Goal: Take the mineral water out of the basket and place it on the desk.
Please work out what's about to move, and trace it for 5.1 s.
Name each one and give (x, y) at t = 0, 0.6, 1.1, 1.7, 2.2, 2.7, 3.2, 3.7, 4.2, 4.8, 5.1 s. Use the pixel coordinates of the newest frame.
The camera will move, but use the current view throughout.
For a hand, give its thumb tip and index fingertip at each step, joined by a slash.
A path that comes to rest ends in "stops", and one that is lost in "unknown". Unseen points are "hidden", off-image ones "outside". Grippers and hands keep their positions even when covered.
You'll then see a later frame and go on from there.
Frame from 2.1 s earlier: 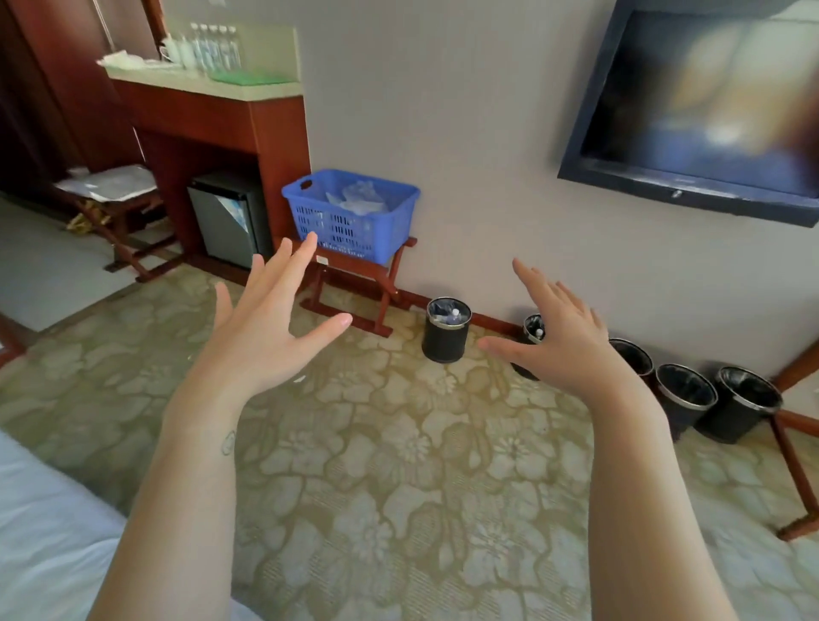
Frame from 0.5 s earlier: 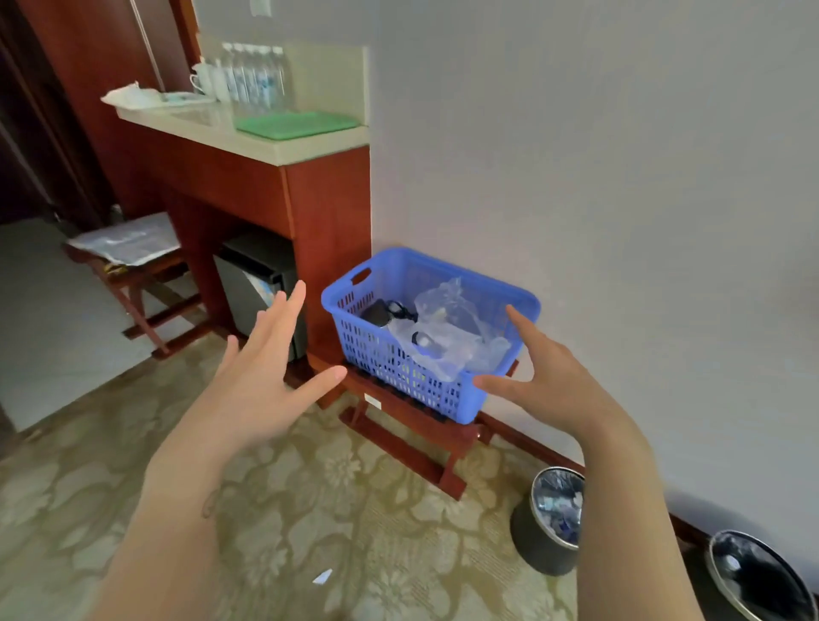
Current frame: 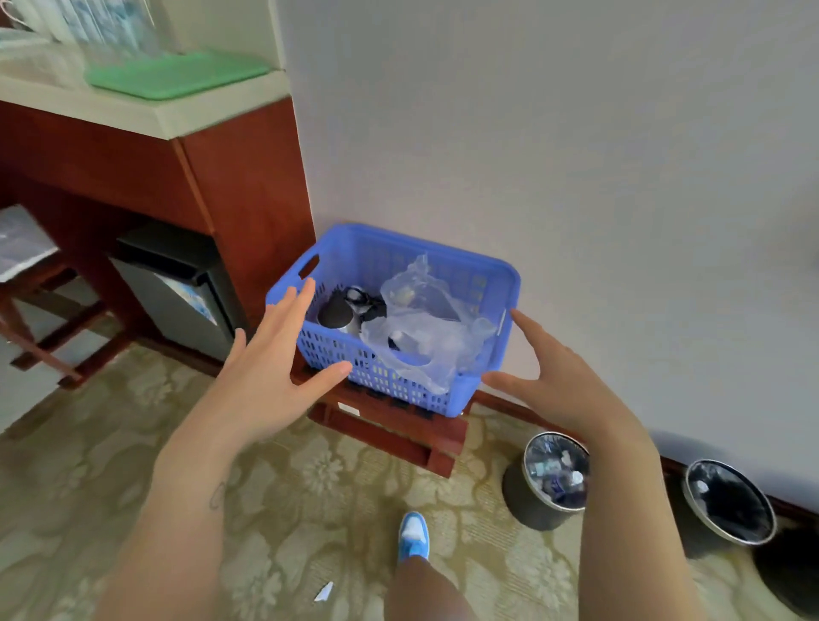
clear water bottle with white cap: hidden hidden hidden hidden (419, 347) (421, 339) (431, 290) (472, 244) (624, 235) outside outside
clear water bottle with white cap: hidden hidden hidden hidden (443, 344) (441, 343) (448, 291) (497, 250) (650, 246) outside hidden
translucent plastic bag: (426, 328) (426, 328) (426, 328) (420, 337) (419, 349) (425, 334) (425, 334) (425, 334) hidden hidden hidden
left hand: (346, 366)/(309, 273) (400, 257)/(391, 212) (433, 280)/(437, 266) (427, 323)/(422, 325) (399, 341)/(407, 338) (420, 328)/(426, 326) (438, 288)/(435, 283) (490, 235)/(483, 227) (670, 203)/(654, 196) outside unknown
right hand: (484, 375)/(510, 305) (474, 276)/(494, 249) (454, 291)/(461, 282) (450, 339)/(443, 339) (439, 331)/(449, 337) (438, 340)/(437, 342) (450, 294)/(446, 292) (502, 250)/(508, 242) (683, 216)/(702, 224) outside unknown

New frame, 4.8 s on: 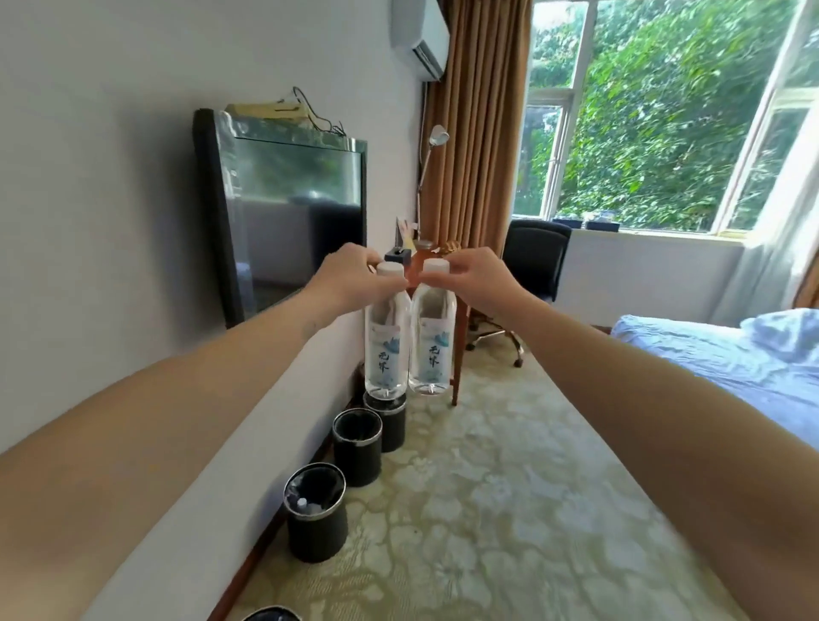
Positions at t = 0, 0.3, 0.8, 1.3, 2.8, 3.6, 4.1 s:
clear water bottle with white cap: (386, 338) (482, 325) (527, 319) (517, 285) (553, 263) (505, 255) (502, 247)
clear water bottle with white cap: (433, 330) (530, 323) (572, 315) (546, 279) (578, 253) (528, 244) (520, 237)
left hand: (408, 282)/(391, 290) (505, 277)/(492, 280) (553, 275)/(538, 278) (540, 250)/(527, 251) (566, 237)/(557, 240) (516, 234)/(506, 236) (507, 233)/(497, 235)
right hand: (414, 274)/(440, 289) (511, 271)/(534, 287) (564, 271)/(576, 285) (545, 245)/(555, 256) (569, 235)/(581, 239) (522, 231)/(528, 234) (511, 228)/(515, 230)

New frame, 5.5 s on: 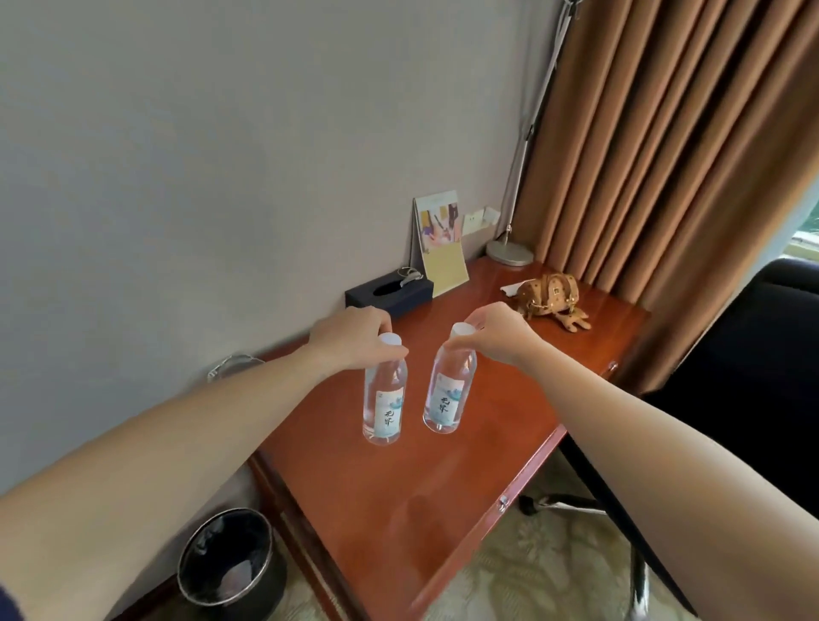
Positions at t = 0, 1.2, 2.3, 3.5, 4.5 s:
clear water bottle with white cap: (385, 393) (362, 330) (363, 331) hidden hidden
clear water bottle with white cap: (450, 382) (391, 316) (386, 322) hidden hidden
left hand: (409, 348)/(386, 342) (359, 316)/(348, 314) (315, 320)/(293, 314) unknown
right hand: (440, 343)/(461, 341) (378, 319)/(376, 313) (332, 302)/(327, 294) unknown

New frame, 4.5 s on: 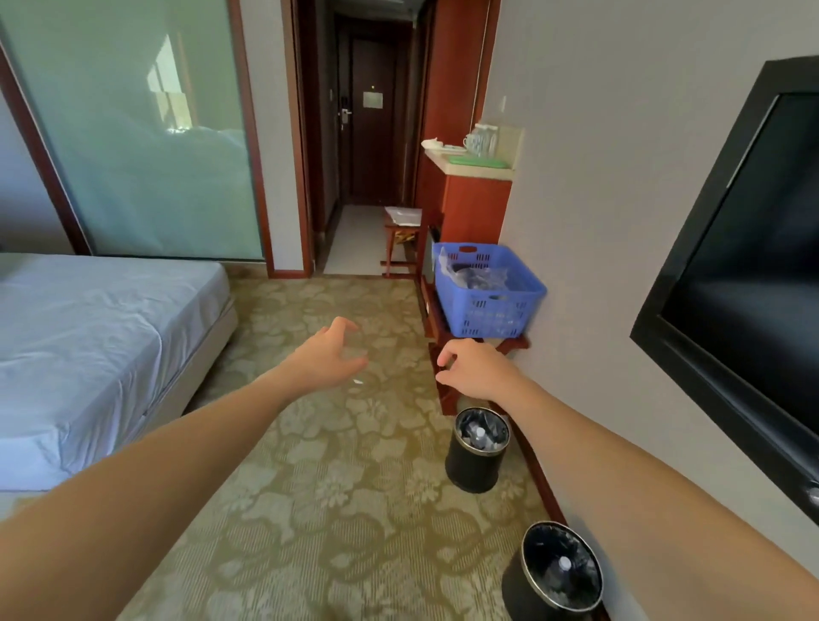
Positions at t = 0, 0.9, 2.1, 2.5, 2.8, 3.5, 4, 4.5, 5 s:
clear water bottle with white cap: hidden hidden hidden (497, 314) (497, 314) (497, 314) (497, 314) (497, 316) (501, 290)
clear water bottle with white cap: hidden hidden hidden (490, 318) (490, 318) (490, 318) (490, 318) (489, 315) (491, 290)
translucent plastic bag: (473, 275) (473, 275) (473, 275) (473, 275) (473, 275) (473, 275) (481, 291) (488, 279) (488, 279)
left hand: (368, 358)/(355, 328) (354, 248)/(353, 238) (398, 192)/(402, 189) (424, 209)/(428, 207) (448, 215)/(452, 214) (479, 278)/(482, 283) (484, 311)/(490, 314) (480, 313)/(494, 317) (499, 290)/(503, 292)
right hand: (435, 374)/(437, 365) (403, 271)/(406, 267) (431, 207)/(434, 205) (452, 223)/(455, 222) (475, 228)/(478, 228) (483, 281)/(484, 282) (473, 312)/(480, 315) (475, 309)/(476, 315) (487, 291)/(497, 291)

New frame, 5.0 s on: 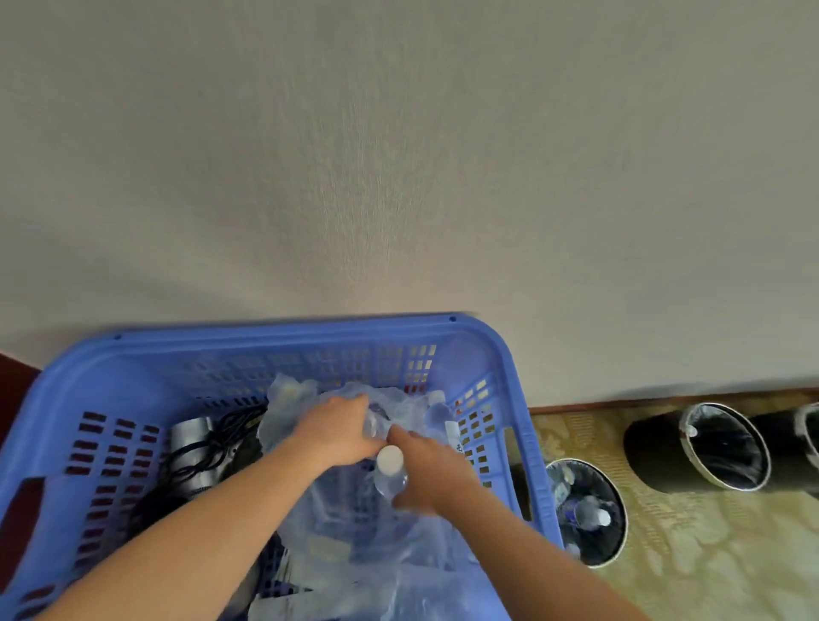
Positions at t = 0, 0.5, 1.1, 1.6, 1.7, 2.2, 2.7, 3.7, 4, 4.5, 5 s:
clear water bottle with white cap: (371, 424) (507, 302) hidden hidden hidden hidden hidden hidden hidden hidden hidden
clear water bottle with white cap: (392, 471) (687, 351) hidden hidden hidden hidden hidden hidden hidden hidden hidden
left hand: (388, 437)/(364, 418) (474, 245)/(470, 284) unknown
right hand: (393, 489)/(395, 448) (724, 348)/(711, 280) unknown

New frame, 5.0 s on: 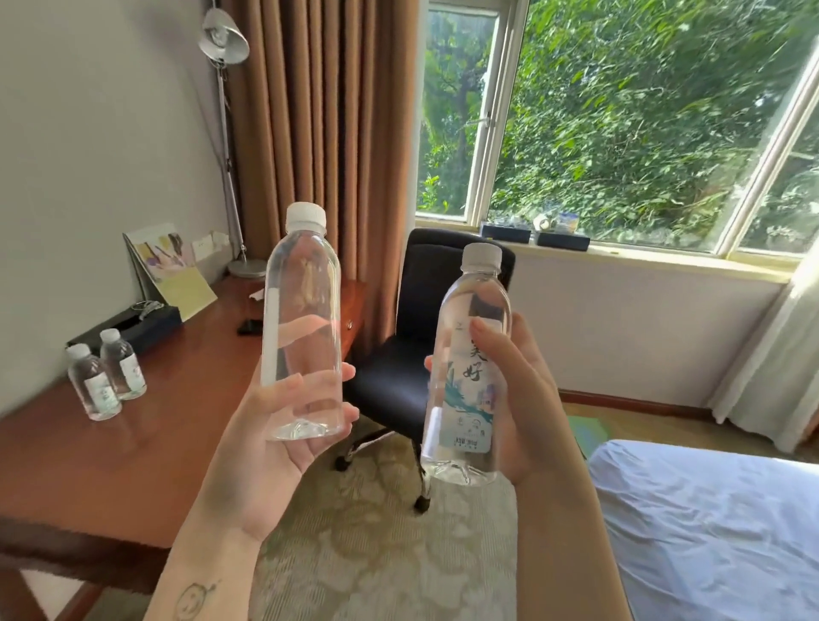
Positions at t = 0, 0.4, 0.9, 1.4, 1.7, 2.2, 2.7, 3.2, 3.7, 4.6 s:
clear water bottle with white cap: (303, 327) (294, 286) (211, 224) (146, 238) (128, 247) (112, 332) (129, 370) (130, 380) (137, 374) hidden
clear water bottle with white cap: (467, 368) (404, 306) (291, 235) (215, 232) (193, 229) (180, 281) (164, 322) (162, 331) (165, 335) hidden
left hand: (321, 394)/(336, 341) (299, 321)/(306, 302) (226, 242)/(225, 245) (162, 254)/(154, 264) (152, 263)/(125, 267) (139, 336)/(93, 343) (158, 376)/(123, 387) (157, 386)/(119, 396) (109, 407)/(54, 435) unknown
right hand: (467, 335)/(465, 301) (404, 285)/(402, 268) (293, 226)/(292, 213) (214, 232)/(208, 226) (182, 242)/(178, 232) (165, 309)/(163, 294) (159, 351)/(147, 339) (158, 360)/(145, 347) (106, 302)/(102, 294) outside

